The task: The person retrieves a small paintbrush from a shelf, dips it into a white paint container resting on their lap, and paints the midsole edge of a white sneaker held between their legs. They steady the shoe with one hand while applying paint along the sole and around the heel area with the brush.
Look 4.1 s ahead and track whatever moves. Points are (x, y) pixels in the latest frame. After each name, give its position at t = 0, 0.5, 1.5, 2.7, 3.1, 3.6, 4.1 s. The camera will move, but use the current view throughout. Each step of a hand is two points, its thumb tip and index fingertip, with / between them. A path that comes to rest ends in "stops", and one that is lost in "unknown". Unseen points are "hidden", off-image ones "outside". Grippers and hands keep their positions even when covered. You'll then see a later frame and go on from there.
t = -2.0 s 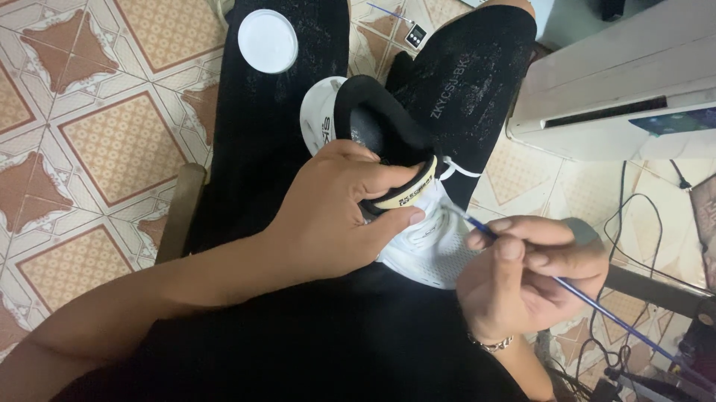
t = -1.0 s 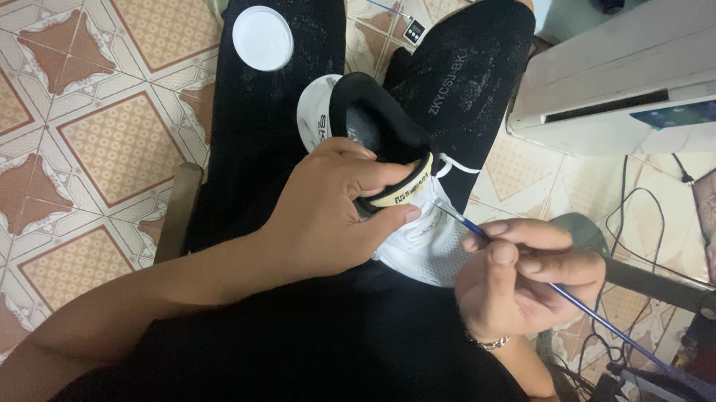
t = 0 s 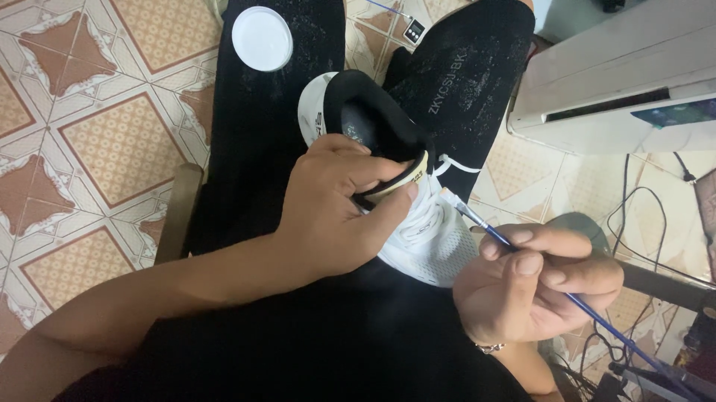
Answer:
blue-handled paintbrush: (562, 290) (557, 276) (543, 295) (558, 266) (557, 262) (557, 275) (553, 280)
left hand: (410, 193)/(415, 182) (400, 206)/(418, 172) (407, 213)/(423, 175) (405, 217)/(422, 182) stops
right hand: (535, 253)/(557, 270) (522, 239)/(549, 255) (497, 258)/(529, 272) (526, 231)/(548, 242) (526, 225)/(552, 239) (523, 236)/(551, 250) (520, 237)/(551, 259)

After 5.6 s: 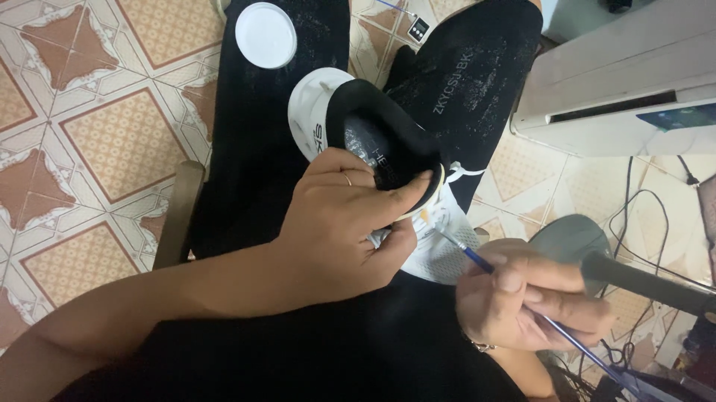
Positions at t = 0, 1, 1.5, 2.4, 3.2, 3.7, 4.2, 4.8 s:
blue-handled paintbrush: (537, 313) (527, 317) (536, 309) (539, 312) (546, 296) (546, 309) (557, 296) (564, 280)
right hand: (514, 269)/(543, 293) (503, 280)/(544, 303) (514, 261)/(546, 291) (521, 265)/(548, 294) (532, 252)/(558, 284) (531, 263)/(556, 291) (532, 251)/(561, 280) (531, 232)/(564, 255)

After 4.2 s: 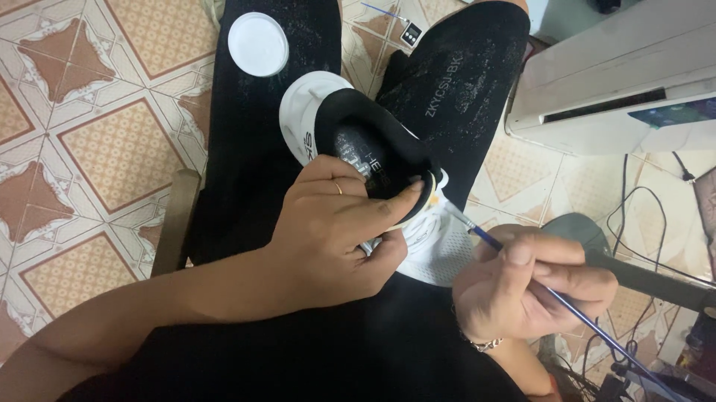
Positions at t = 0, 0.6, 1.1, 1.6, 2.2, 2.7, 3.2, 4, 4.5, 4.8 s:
white sneaker with black lining: (387, 185) (391, 193) (393, 192) (393, 191) (394, 190) (395, 191) (394, 189) (394, 191) (387, 185) (378, 201)
blue-handled paintbrush: (549, 290) (556, 275) (567, 269) (567, 267) (526, 285) (532, 285) (545, 270) (463, 259) (464, 255) (544, 149)
left hand: (394, 228)/(419, 189) (390, 215)/(412, 175) (386, 219)/(409, 175) (385, 221)/(405, 175) (388, 219)/(404, 174) (393, 215)/(404, 168) (401, 214)/(404, 183) (402, 227)/(381, 229) (395, 227)/(382, 228) (378, 232)/(366, 208)
right hand: (524, 247)/(553, 275) (522, 228)/(555, 250) (501, 214)/(527, 238) (505, 215)/(530, 239) (473, 234)/(510, 253) (508, 249)/(538, 268) (514, 225)/(531, 248) (422, 199)/(434, 170) (430, 185)/(431, 179) (633, 138)/(542, 103)

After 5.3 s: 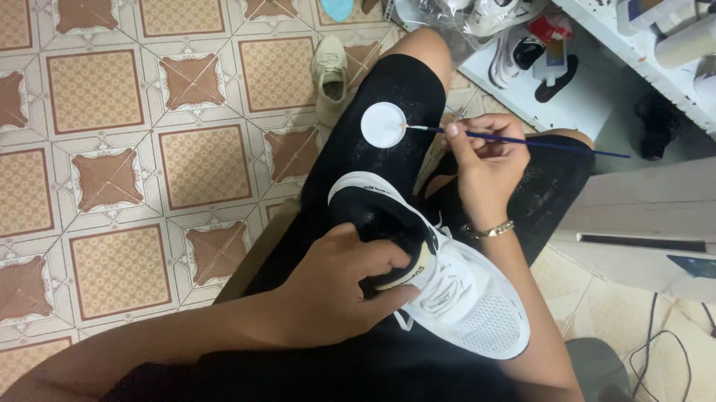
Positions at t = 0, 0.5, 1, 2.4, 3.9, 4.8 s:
white sneaker with black lining: (428, 264) (424, 251) (416, 247) (431, 257) (433, 249) (436, 249)
blue-handled paintbrush: (515, 141) (501, 143) (596, 157) (573, 311) (569, 339) (578, 329)
left hand: (412, 299)/(404, 274) (409, 280)/(398, 255) (403, 274)/(402, 234) (428, 290)/(433, 256) (427, 287)/(440, 256) (425, 291)/(443, 262)
right hand: (453, 127)/(473, 125) (434, 133)/(452, 136) (573, 144)/(579, 163) (530, 282)/(554, 303) (530, 304)/(567, 323) (542, 296)/(568, 320)

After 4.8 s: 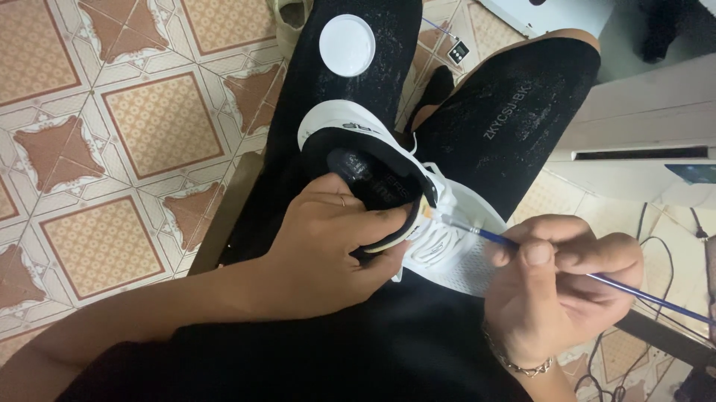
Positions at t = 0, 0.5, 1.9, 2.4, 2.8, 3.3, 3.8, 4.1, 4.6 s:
blue-handled paintbrush: (573, 269) (567, 269) (564, 272) (562, 276) (561, 276) (561, 279) (557, 284) (553, 286) (549, 281)
left hand: (402, 248)/(417, 213) (401, 249)/(417, 214) (401, 248)/(406, 216) (401, 250)/(401, 220) (400, 250)/(400, 218) (401, 247)/(405, 217) (400, 249)/(402, 211) stops
right hand: (532, 237)/(562, 259) (531, 240)/(566, 259) (513, 240)/(550, 255) (509, 244)/(547, 256) (509, 245)/(548, 260) (508, 247)/(548, 261) (504, 250)/(542, 266) (500, 253)/(538, 266) (493, 247)/(533, 257)

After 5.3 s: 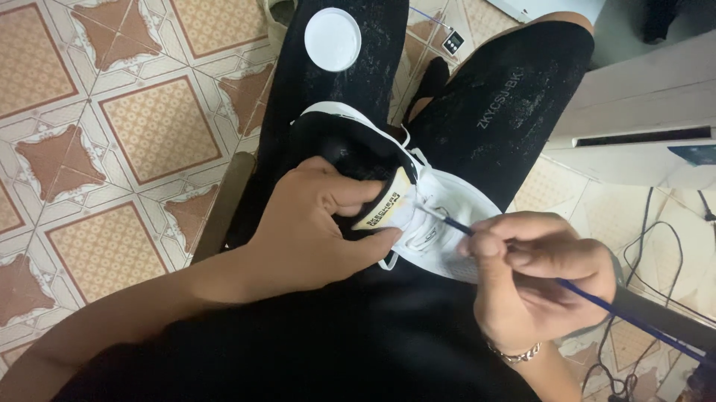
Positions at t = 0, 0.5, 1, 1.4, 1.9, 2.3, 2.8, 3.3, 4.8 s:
blue-handled paintbrush: (548, 276) (547, 287) (554, 260) (553, 237) (553, 247) (554, 259) (552, 264) (553, 266) (561, 274)
left hand: (395, 240)/(387, 213) (395, 241)/(389, 204) (398, 241)/(389, 211) (397, 241)/(390, 209) (395, 240)/(389, 211) (396, 238)/(394, 207) (396, 239)/(390, 208) (396, 239)/(390, 207) (403, 242)/(406, 206)
right hand: (488, 242)/(528, 257) (480, 247)/(518, 262) (488, 227)/(530, 238) (487, 208)/(532, 217) (494, 214)/(536, 226) (497, 221)/(538, 236) (496, 221)/(539, 240) (497, 225)/(537, 240) (532, 243)/(568, 258)

